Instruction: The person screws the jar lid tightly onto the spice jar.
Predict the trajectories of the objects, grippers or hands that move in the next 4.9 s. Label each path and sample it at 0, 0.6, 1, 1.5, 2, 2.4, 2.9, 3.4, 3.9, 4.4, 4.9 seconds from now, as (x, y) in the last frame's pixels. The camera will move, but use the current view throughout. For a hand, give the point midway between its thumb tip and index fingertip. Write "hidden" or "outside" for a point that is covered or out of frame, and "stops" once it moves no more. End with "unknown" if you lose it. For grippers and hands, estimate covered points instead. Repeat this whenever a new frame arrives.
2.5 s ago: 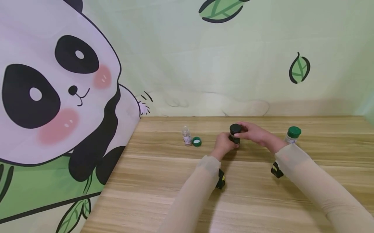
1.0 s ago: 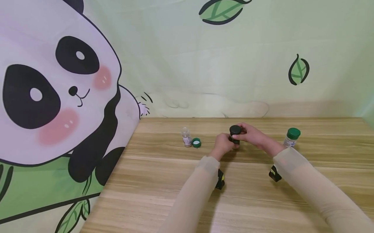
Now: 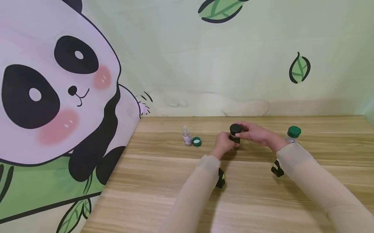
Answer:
left hand: (231, 140) (231, 140) (231, 140) (232, 140) (231, 139) (230, 139) (222, 138) (208, 140) (185, 139) (175, 136) (178, 131)
right hand: (229, 129) (228, 130) (229, 130) (239, 137) (244, 142) (245, 144) (244, 142) (237, 140) (215, 144) (201, 139) (196, 130)

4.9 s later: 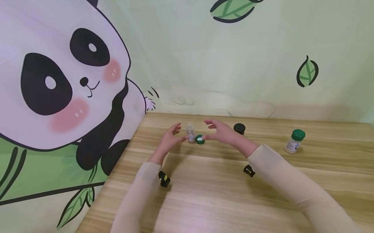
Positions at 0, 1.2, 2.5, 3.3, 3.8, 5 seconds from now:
green lid with white liner: (200, 139) (199, 138) (200, 138) (203, 136) (204, 132) (198, 126)
left hand: (183, 128) (190, 129) (191, 133) stops
right hand: (200, 128) (196, 134) (196, 138) (198, 136) (199, 132) (194, 127)

